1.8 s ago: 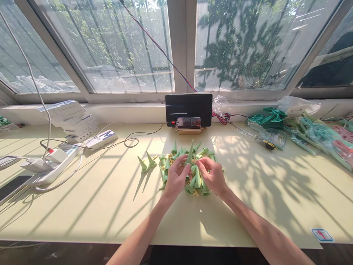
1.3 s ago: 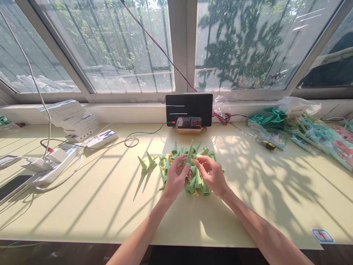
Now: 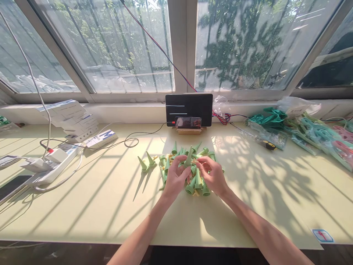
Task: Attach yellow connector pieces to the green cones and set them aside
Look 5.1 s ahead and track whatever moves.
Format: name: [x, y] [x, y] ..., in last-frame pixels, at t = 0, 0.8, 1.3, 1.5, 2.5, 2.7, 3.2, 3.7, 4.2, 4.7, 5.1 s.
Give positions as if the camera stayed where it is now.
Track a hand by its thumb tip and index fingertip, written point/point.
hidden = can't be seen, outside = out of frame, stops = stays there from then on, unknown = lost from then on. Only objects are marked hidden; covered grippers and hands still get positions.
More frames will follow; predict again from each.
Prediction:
left hand: [192, 166]/[188, 160] [194, 166]/[192, 163] [193, 166]/[193, 164] [194, 167]/[193, 164] [193, 166]/[193, 163] [194, 166]/[194, 163] [195, 168]/[195, 166] stops
right hand: [197, 163]/[196, 164] [196, 164]/[195, 166] [197, 164]/[196, 168] [197, 164]/[197, 170] [196, 166]/[195, 168] [196, 165]/[196, 169] [198, 165]/[199, 173] [198, 163]/[201, 174] [196, 166]/[195, 170] [197, 166]/[198, 174] [198, 166]/[202, 176]

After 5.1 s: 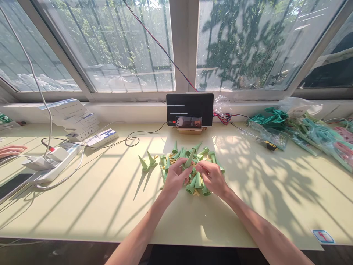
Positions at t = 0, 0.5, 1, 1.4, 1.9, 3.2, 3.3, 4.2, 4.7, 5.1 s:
green cone: [189, 160] [189, 161] [189, 161] [189, 161] [189, 161] [187, 158] [176, 159] [139, 170] stops
left hand: [195, 167]/[195, 166] [194, 167]/[195, 165] [194, 167]/[195, 166] [194, 167]/[195, 166] [195, 167]/[195, 165] [189, 166]/[187, 159] [180, 167]/[178, 161] [146, 173]/[143, 173] [144, 174]/[137, 169] [182, 161]/[181, 161]

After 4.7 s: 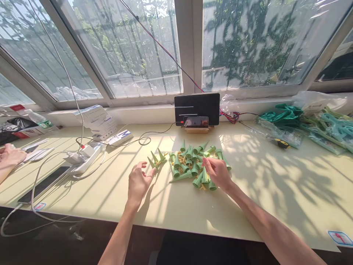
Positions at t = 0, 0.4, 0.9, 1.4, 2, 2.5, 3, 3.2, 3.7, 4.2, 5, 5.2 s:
green cone: hidden hidden hidden hidden [204, 148] [209, 151] [206, 151] [206, 151] [205, 150] [212, 160] [177, 141] [179, 141]
left hand: [155, 168]/[149, 164] [189, 156]/[188, 156] [192, 153]/[189, 150] [193, 154]/[190, 153] [199, 151]/[200, 151] [206, 156]/[210, 157] [206, 156]/[210, 151] [205, 155]/[210, 151] [206, 155]/[209, 149] [211, 167]/[215, 160] [183, 146]/[180, 140] [184, 146]/[181, 141]
right hand: [204, 159]/[206, 171] [205, 157]/[206, 168] [207, 155]/[207, 165] [207, 155]/[207, 165] [208, 153]/[207, 154] [210, 152]/[211, 155] [211, 152]/[209, 154] [207, 155]/[208, 153] [212, 151]/[209, 153] [211, 153]/[211, 156] [186, 154]/[185, 158] [184, 156]/[181, 159]

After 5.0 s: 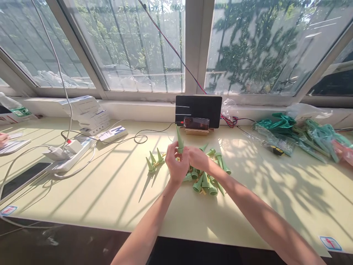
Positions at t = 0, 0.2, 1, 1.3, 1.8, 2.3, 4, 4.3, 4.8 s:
green cone: [180, 142] [181, 142] [183, 142] [183, 143] [172, 138] [169, 137] [189, 142] [201, 150] [205, 151]
yellow connector piece: hidden hidden hidden hidden hidden hidden [197, 157] [206, 158] [207, 158]
left hand: [185, 147]/[182, 142] [187, 148]/[184, 143] [188, 149]/[185, 144] [188, 149]/[185, 144] [177, 143]/[175, 140] [174, 144]/[174, 139] [193, 148]/[191, 145] [205, 157]/[204, 154] [208, 159]/[208, 154]
right hand: [186, 156]/[184, 160] [183, 158]/[180, 161] [181, 158]/[179, 163] [182, 158]/[177, 161] [185, 156]/[184, 159] [184, 164]/[185, 165] [199, 157]/[200, 156] [208, 158]/[209, 158] [209, 158]/[210, 160]

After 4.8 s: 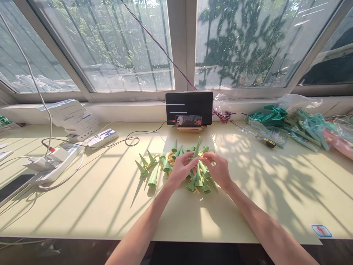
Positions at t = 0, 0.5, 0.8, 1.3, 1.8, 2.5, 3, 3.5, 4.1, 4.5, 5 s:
right hand: [201, 158]/[202, 159] [202, 158]/[200, 155] [204, 157]/[200, 158] [208, 154]/[206, 152] [209, 154]/[207, 154] [205, 157]/[205, 157] [205, 157]/[205, 157] [204, 158]/[203, 158] [204, 157]/[203, 162] [204, 157]/[207, 166] [205, 156]/[206, 166]

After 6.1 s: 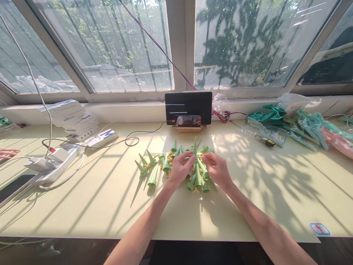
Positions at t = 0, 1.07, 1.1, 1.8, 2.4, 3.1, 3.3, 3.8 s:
right hand: [203, 157]/[202, 160] [205, 155]/[207, 167] [205, 155]/[207, 167] [203, 157]/[201, 161] [204, 155]/[205, 166] [200, 161]/[199, 156] [201, 160]/[200, 158] [202, 159]/[201, 159]

